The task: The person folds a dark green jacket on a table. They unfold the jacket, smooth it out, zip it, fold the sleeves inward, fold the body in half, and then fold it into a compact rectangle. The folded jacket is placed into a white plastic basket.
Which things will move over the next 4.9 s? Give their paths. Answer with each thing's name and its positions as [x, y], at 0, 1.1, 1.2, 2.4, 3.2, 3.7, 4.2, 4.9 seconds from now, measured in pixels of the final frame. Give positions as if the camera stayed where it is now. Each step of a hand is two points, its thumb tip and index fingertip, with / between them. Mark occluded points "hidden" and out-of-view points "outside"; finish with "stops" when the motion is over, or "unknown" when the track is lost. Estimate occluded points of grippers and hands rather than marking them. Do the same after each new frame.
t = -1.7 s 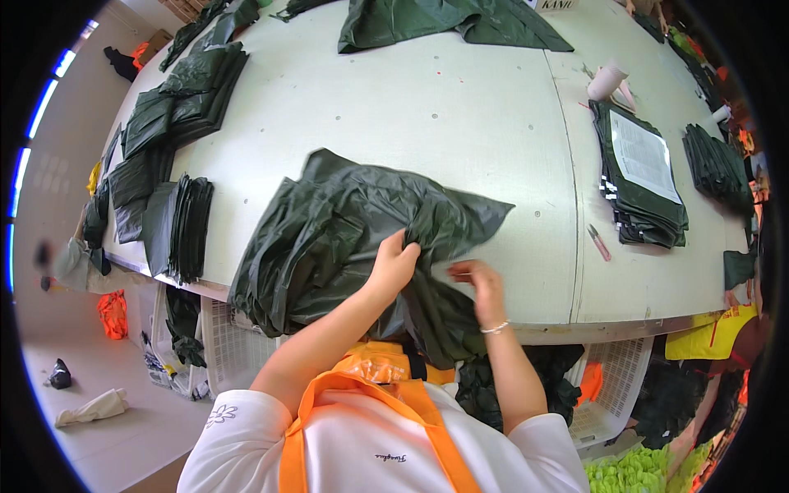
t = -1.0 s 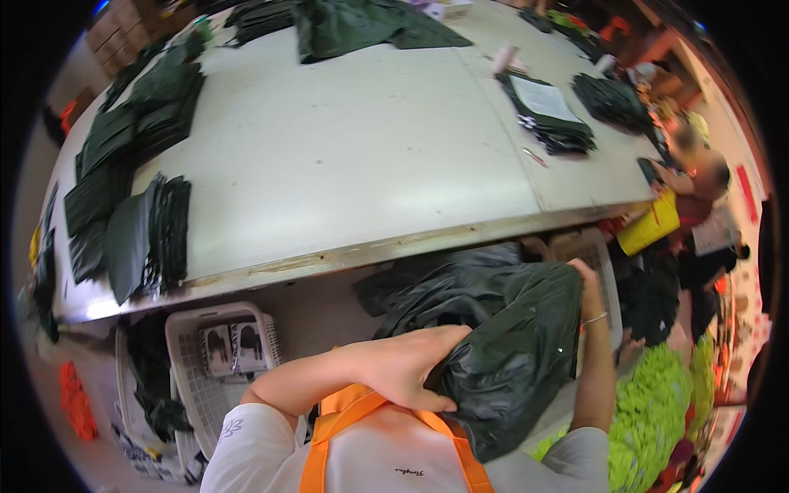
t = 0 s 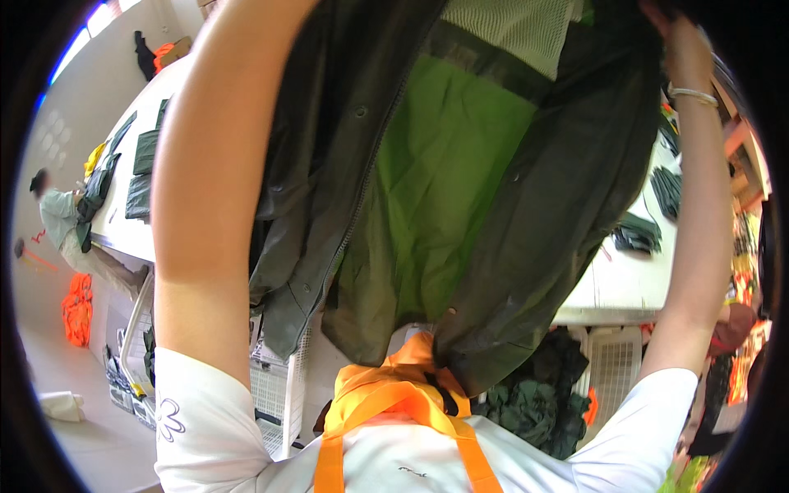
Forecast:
dark green jacket: [456, 179] [409, 236] [404, 233] [446, 229] [439, 241] [445, 240] [445, 242] [450, 230]
left hand: outside [274, 274]/[261, 269] [271, 271]/[261, 270] [401, 285]/[404, 281] [457, 298]/[455, 301] [459, 291]/[452, 299] [460, 298]/[453, 303] [460, 296]/[455, 293]
right hand: outside [502, 299]/[508, 279] [496, 303]/[502, 282] [501, 299]/[508, 285] [475, 291]/[478, 308] [453, 314]/[462, 307] [459, 316]/[459, 322] [449, 324]/[451, 330]

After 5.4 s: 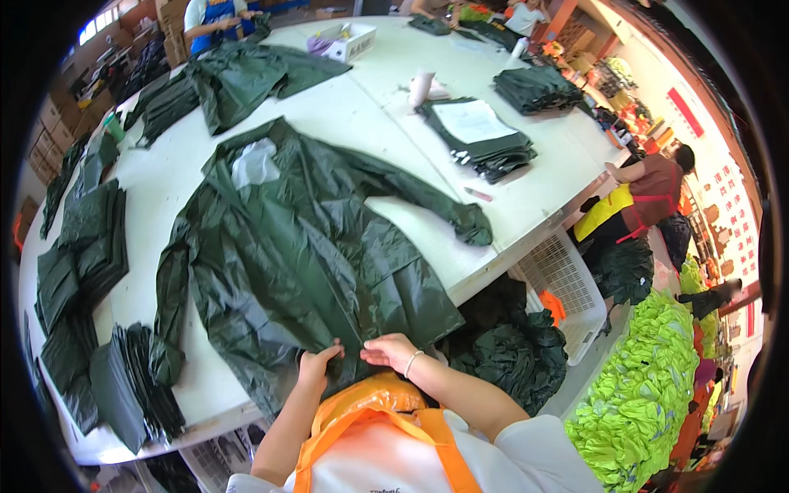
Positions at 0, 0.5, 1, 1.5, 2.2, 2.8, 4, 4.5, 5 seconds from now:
dark green jacket: [308, 253] [314, 275] [320, 281] [313, 267] [305, 278] [305, 257] [294, 240] [295, 234] [305, 244]
left hand: [341, 344]/[339, 338] [356, 342]/[349, 339] [360, 343]/[350, 355] [364, 351]/[355, 351] [414, 390]/[393, 392] [277, 231]/[275, 210] [225, 189]/[229, 203] [226, 162]/[224, 169] [266, 214]/[258, 225]
right hand: [366, 341]/[366, 343] [371, 344]/[374, 347] [375, 345]/[377, 348] [372, 348]/[376, 346] [283, 209]/[284, 208] [298, 232]/[294, 230] [275, 155]/[283, 156] [293, 131]/[294, 131] [277, 213]/[282, 207]

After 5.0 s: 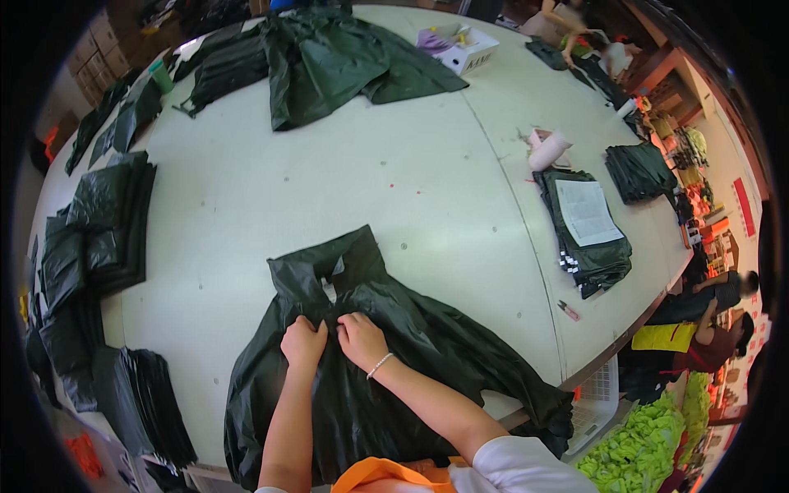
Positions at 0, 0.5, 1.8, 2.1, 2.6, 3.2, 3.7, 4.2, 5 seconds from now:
dark green jacket: [364, 376] [353, 386] [359, 393] [359, 397] [357, 413] [360, 402] [366, 390] [367, 391] [373, 405]
left hand: [321, 321]/[310, 330] [324, 312]/[320, 325] [361, 404]/[340, 417] [360, 405]/[355, 416] [353, 406]/[359, 413] [245, 440]/[258, 443] [192, 375]/[197, 372] [292, 426]/[264, 413] [380, 411]/[378, 421]
right hand: [336, 331]/[343, 324] [325, 324]/[330, 316] [380, 402]/[385, 398] [374, 408]/[375, 403] [363, 418]/[371, 413] [499, 368]/[486, 375] [509, 293]/[520, 284] [452, 387]/[462, 362] [387, 422]/[388, 417]

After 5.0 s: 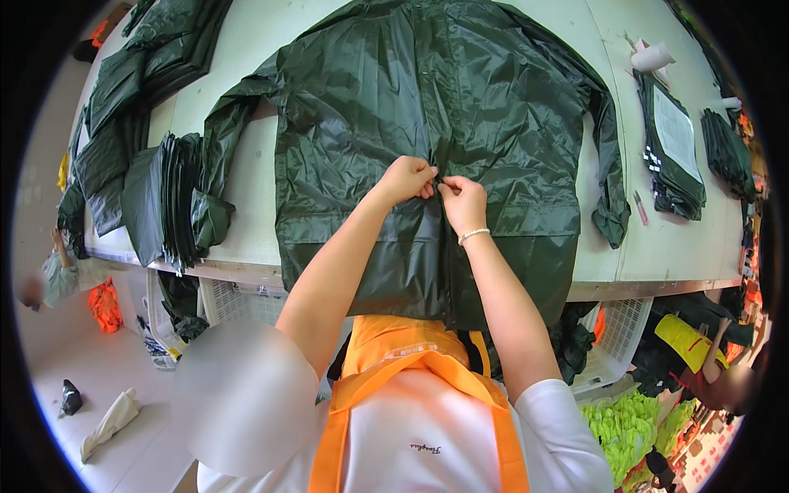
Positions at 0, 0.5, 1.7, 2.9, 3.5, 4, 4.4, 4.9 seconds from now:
dark green jacket: [432, 160] [427, 181] [443, 173] [426, 166] [387, 161] [331, 176] [345, 174] [354, 170]
pink thread snips: [641, 207] [641, 207] [641, 207] hidden hidden [171, 257] [187, 241] [191, 242]
left hand: [437, 169]/[430, 183] [420, 176]/[412, 173] [433, 284]/[436, 284] [389, 276]/[374, 244] [241, 189]/[249, 196] [261, 200]/[276, 201] [260, 197]/[277, 204] [267, 204]/[277, 203]
right hand: [440, 185]/[443, 183] [435, 175]/[446, 170] [443, 293]/[442, 288] [580, 165]/[581, 164] [267, 198]/[270, 193] [266, 215]/[257, 203] [274, 190]/[279, 190] [270, 201]/[272, 199]

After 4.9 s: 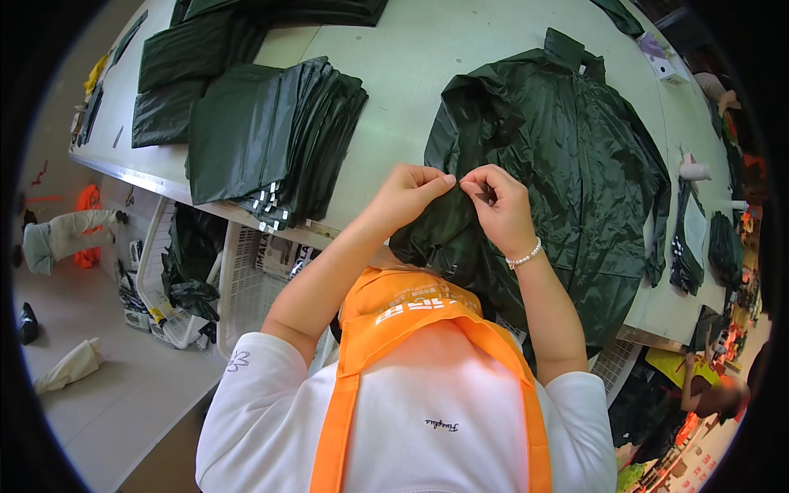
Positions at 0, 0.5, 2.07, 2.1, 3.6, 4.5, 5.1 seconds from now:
dark green jacket: [570, 195] [568, 194] [566, 191] [567, 190] [565, 188] [559, 184] [556, 184]
pink thread snips: [486, 195] [497, 187] [501, 198] [501, 195] [555, 240] [496, 220] [487, 229]
left hand: [452, 186]/[451, 189] [452, 190]/[445, 186] [448, 153]/[452, 153] [453, 153]/[457, 151] [437, 204]/[434, 201] [447, 206]/[439, 206] [445, 223]/[436, 218]
right hand: [466, 185]/[469, 184] [480, 191]/[491, 177] [474, 215]/[474, 197] [481, 203]/[485, 192] [535, 225]/[550, 236] [489, 234]/[494, 220] [475, 239]/[484, 222]

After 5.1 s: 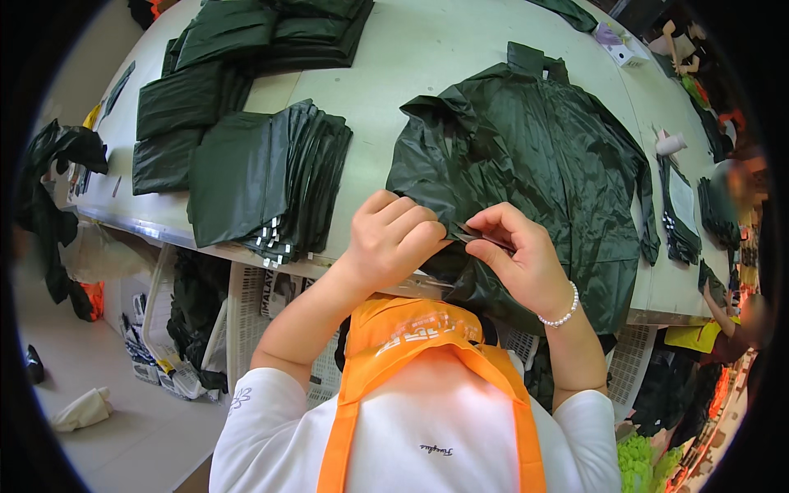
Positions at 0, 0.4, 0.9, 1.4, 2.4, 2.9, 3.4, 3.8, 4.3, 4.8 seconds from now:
dark green jacket: [542, 191] [545, 203] [545, 203] [525, 191] [536, 199] [543, 199] [547, 200] stops
pink thread snips: [481, 238] [518, 232] [617, 307] [640, 257] [641, 258] [651, 260] [660, 271] [665, 277] [658, 270] [655, 274]
left hand: [440, 236]/[431, 231] [422, 296]/[434, 233] [541, 293]/[545, 256] [509, 280]/[512, 245] [628, 255]/[617, 244] [635, 252]/[628, 248] [644, 260]/[643, 252] [643, 260]/[643, 241] [643, 269]/[638, 263] [644, 272]/[638, 266]
right hand: [470, 245]/[476, 228] [505, 241]/[515, 223] [610, 307]/[614, 300] [640, 244]/[636, 246] [631, 259]/[633, 246] [645, 251]/[646, 248] [650, 266]/[652, 263] [652, 270]/[661, 262] [652, 263]/[654, 261] [651, 277]/[654, 270]

